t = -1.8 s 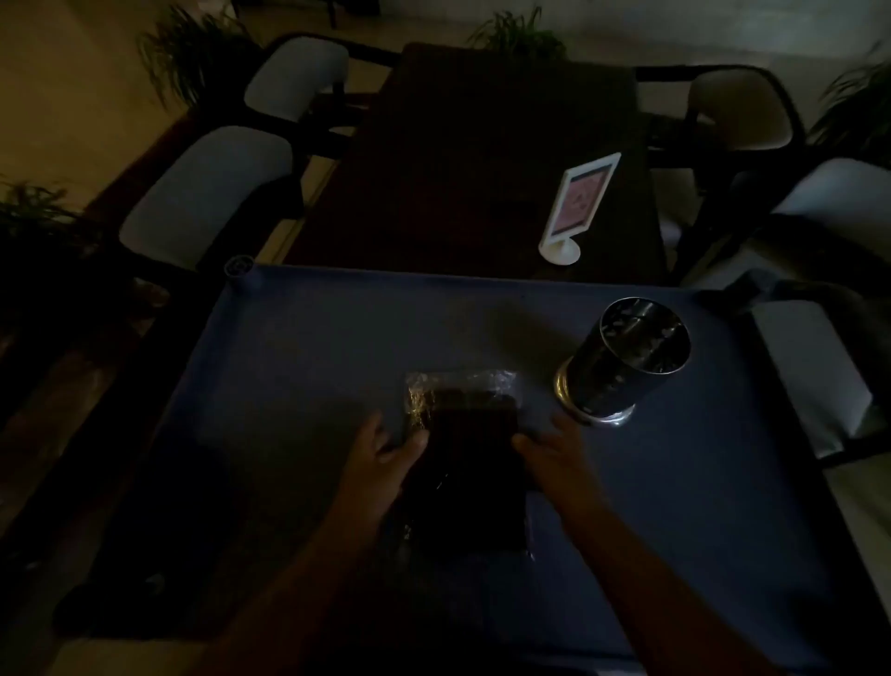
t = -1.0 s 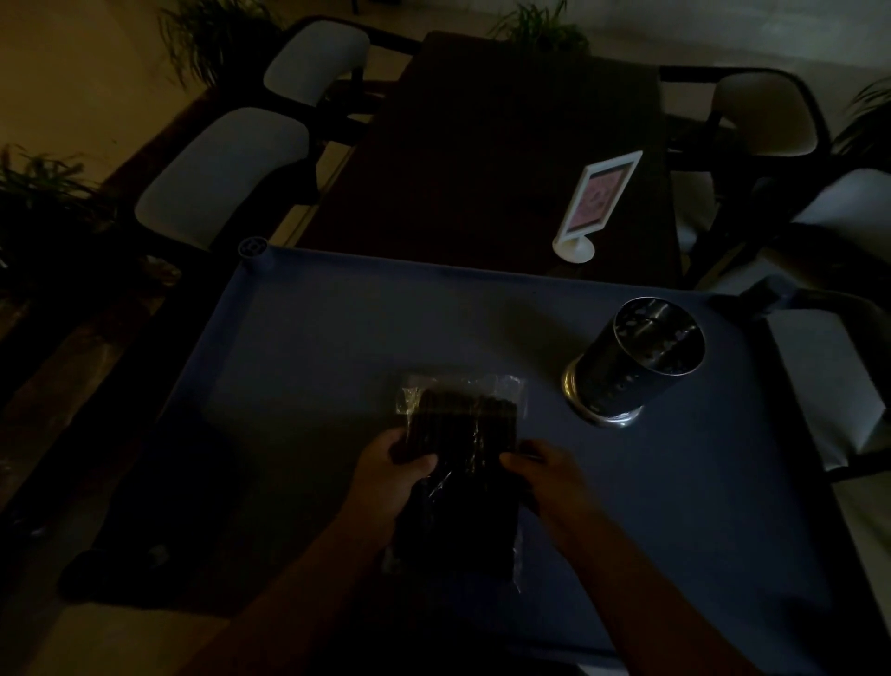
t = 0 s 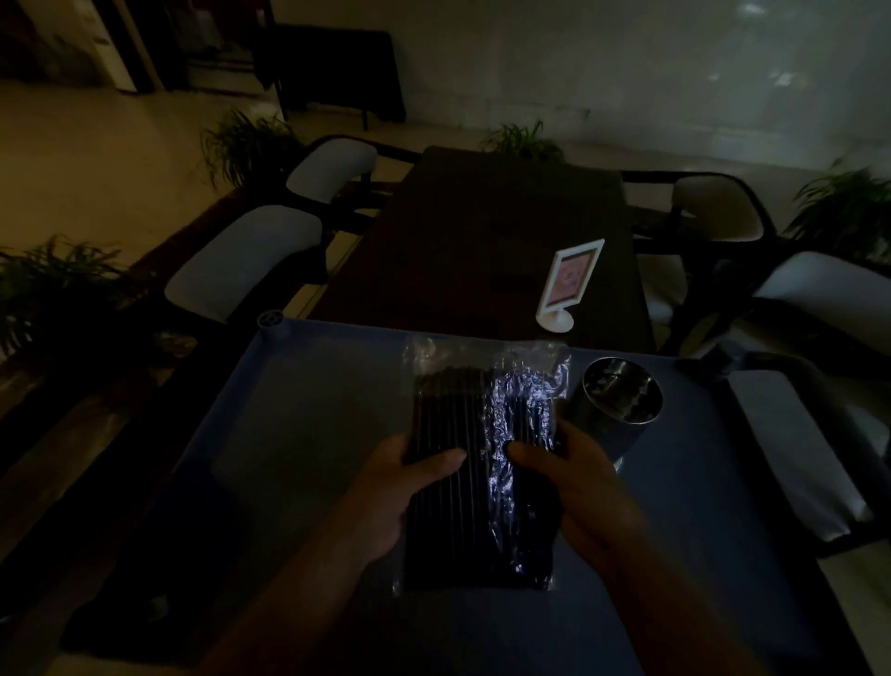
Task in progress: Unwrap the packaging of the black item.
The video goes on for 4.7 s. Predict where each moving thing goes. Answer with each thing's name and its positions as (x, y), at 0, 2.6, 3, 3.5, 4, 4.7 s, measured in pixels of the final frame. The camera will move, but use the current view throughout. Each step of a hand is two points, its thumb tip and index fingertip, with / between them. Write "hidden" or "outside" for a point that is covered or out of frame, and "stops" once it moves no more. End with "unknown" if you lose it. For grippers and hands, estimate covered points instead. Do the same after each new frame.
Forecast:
bundle of black straws: (482, 478) (452, 487) (468, 468) (481, 479) (479, 485) (509, 479)
clear plastic bag: (483, 464) (460, 445) (473, 449) (491, 446) (494, 434) (519, 431)
left hand: (463, 457)/(463, 432) (449, 415)/(449, 383) (488, 432)/(474, 384) (492, 454)/(470, 406) (486, 459)/(469, 419) (486, 485)/(481, 427)
right hand: (511, 453)/(512, 421) (407, 344)/(423, 342) (469, 326)/(477, 327) (520, 271)/(520, 272) (486, 226)/(491, 219) (447, 221)/(455, 218)

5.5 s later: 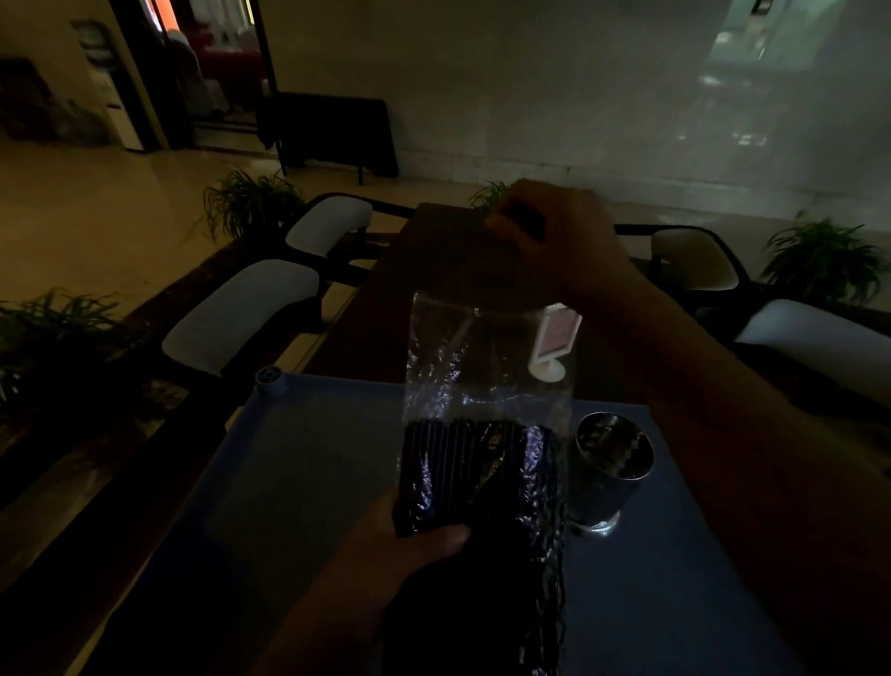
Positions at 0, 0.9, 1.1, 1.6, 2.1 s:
bundle of black straws: (477, 544) (494, 515) (498, 504) (495, 510) (489, 499)
clear plastic bag: (484, 488) (492, 459) (499, 447) (498, 459) (485, 454)
left hand: (470, 554)/(461, 495) (484, 506)/(466, 457) (485, 496)/(471, 452) (489, 496)/(477, 456) (476, 480)/(463, 444)
right hand: (490, 219)/(493, 220) (523, 494)/(513, 464) (521, 483)/(516, 454) (524, 492)/(511, 468) (597, 459)/(573, 433)

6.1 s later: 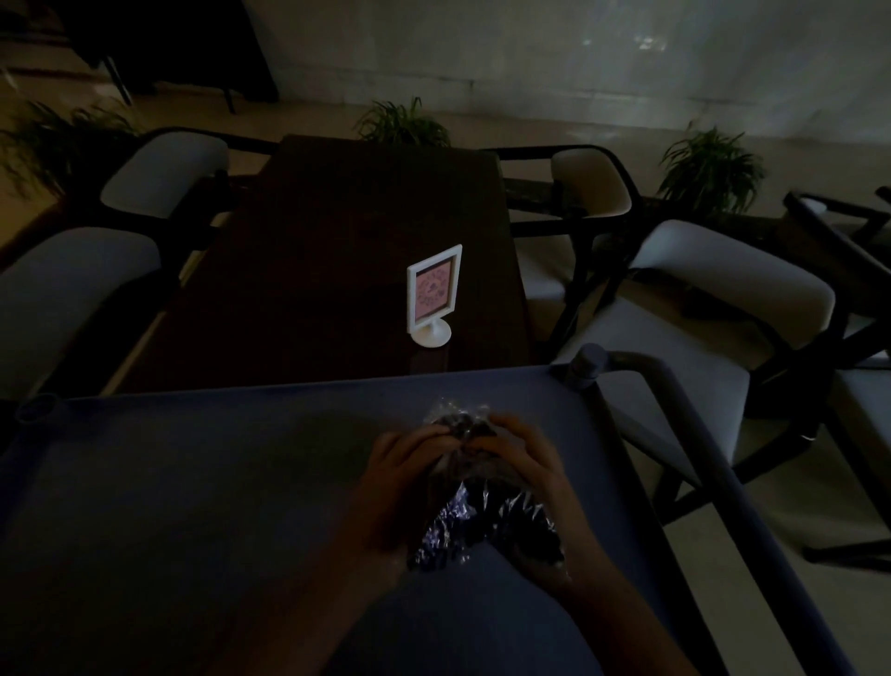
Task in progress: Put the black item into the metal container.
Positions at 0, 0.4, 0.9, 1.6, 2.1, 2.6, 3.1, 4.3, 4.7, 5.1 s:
bundle of black straws: (480, 509) (466, 453) (452, 442) (452, 450) stops
clear plastic bag: (480, 502) (465, 447) (451, 431) (451, 450) (451, 440) (449, 434) (454, 417) (475, 344) (297, 427) (140, 487)
left hand: (462, 475)/(483, 445) (463, 491)/(449, 433) (421, 436)/(426, 409) (388, 413)/(394, 415) (384, 386)/(386, 388) (380, 360)/(384, 360) (376, 314)/(378, 320) (341, 177)/(344, 183) (82, 195)/(68, 203) (2, 348)/(18, 357)
right hand: (464, 479)/(464, 434) (460, 483)/(466, 439) (483, 437)/(478, 405) (518, 414)/(510, 411) (534, 386)/(523, 388) (545, 355)/(528, 361) (559, 309)/(548, 324) (614, 171)/(598, 200) (436, 188)/(429, 220) (294, 316)/(273, 332)

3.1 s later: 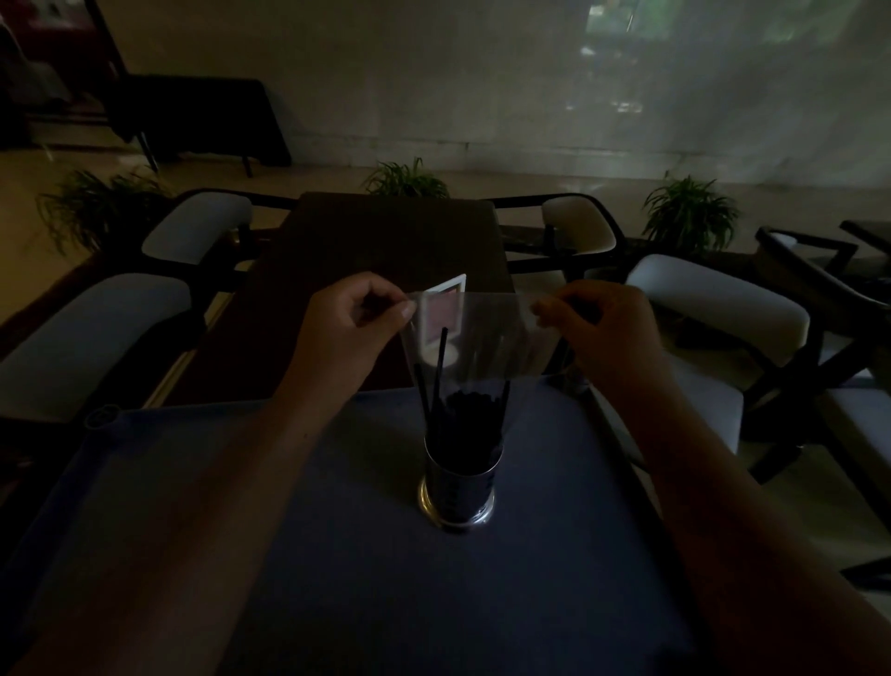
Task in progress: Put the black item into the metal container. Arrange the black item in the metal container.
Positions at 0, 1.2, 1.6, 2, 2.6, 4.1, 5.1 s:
clear plastic bag: (471, 365) (483, 297) (377, 344) (276, 407) (282, 466) (322, 531) (324, 523)
left hand: (410, 302)/(413, 303) (398, 200)/(401, 202) (255, 210)/(255, 212) (158, 322)/(167, 329) (220, 527)/(209, 514) (319, 574)/(320, 509) (458, 459)/(445, 403)
right hand: (544, 297)/(536, 307) (568, 193)/(561, 213) (456, 206)/(451, 225) (351, 304)/(338, 313) (355, 506)/(334, 499) (348, 550)/(347, 500) (465, 454)/(468, 412)

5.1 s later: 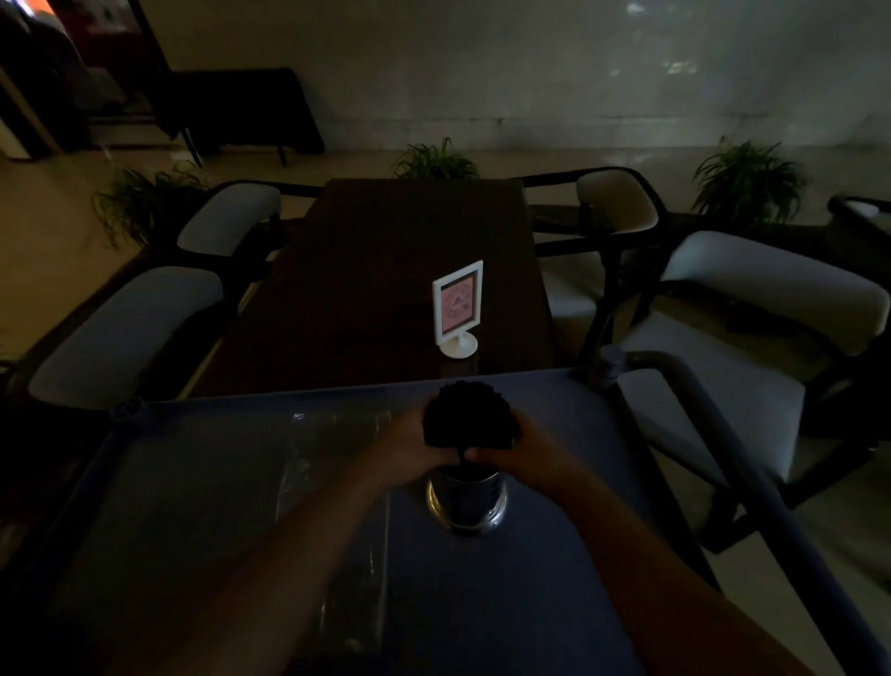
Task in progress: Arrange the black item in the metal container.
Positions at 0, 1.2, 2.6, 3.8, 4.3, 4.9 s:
bundle of black straws: (469, 422) (480, 406) (554, 321) (365, 437) (386, 429) (483, 503)
left hand: (461, 462)/(450, 402) (472, 446)/(461, 404) (378, 365)/(375, 324) (383, 401)/(371, 375) (423, 450)/(405, 489) (473, 541)/(473, 473)
right hand: (467, 457)/(474, 412) (483, 381)/(489, 368) (630, 247)/(623, 244) (405, 465)/(383, 444) (394, 479)/(364, 486) (473, 457)/(458, 462)

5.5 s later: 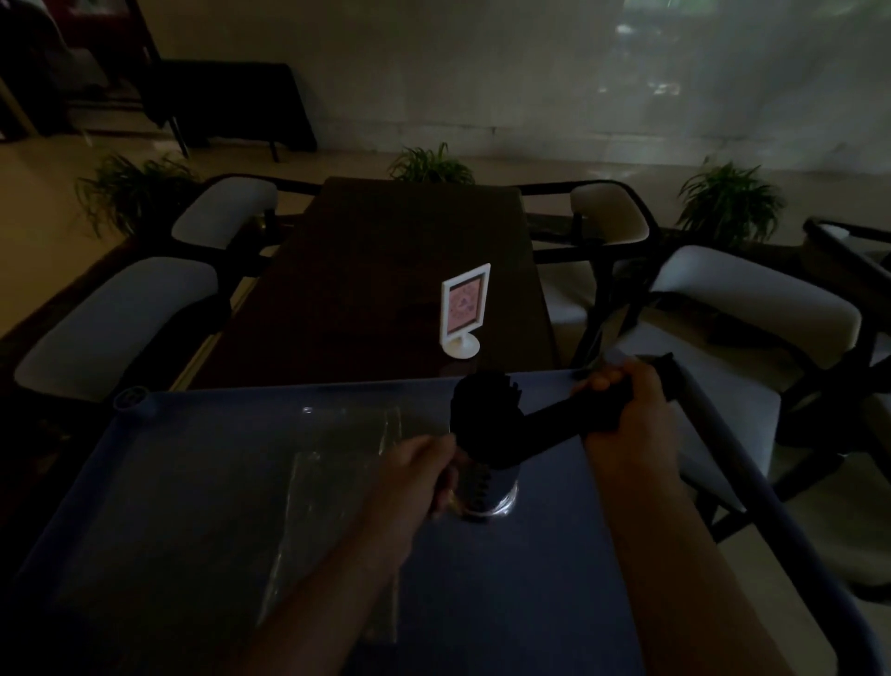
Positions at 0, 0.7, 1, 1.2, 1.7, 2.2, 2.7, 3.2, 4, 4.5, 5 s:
bundle of black straws: (554, 425) (509, 409) (497, 415) (493, 418) (489, 420) (496, 421) (500, 423) (497, 416) (445, 304) (447, 311) (427, 341)
left hand: (457, 438)/(461, 461) (473, 449)/(466, 425) (478, 447)/(464, 409) (478, 450)/(466, 393) (491, 438)/(483, 395) (493, 438)/(489, 400) (496, 425)/(490, 401) (502, 385)/(503, 366) (455, 240)/(448, 233) (381, 242)/(390, 245) (373, 309)/(372, 296)
right hand: (615, 361)/(620, 364) (506, 379)/(522, 361) (504, 402)/(516, 362) (506, 413)/(503, 393) (489, 449)/(492, 403) (493, 440)/(497, 409) (498, 437)/(499, 408) (496, 438)/(500, 402) (508, 430)/(537, 379) (442, 376)/(417, 347) (517, 278)/(503, 292)

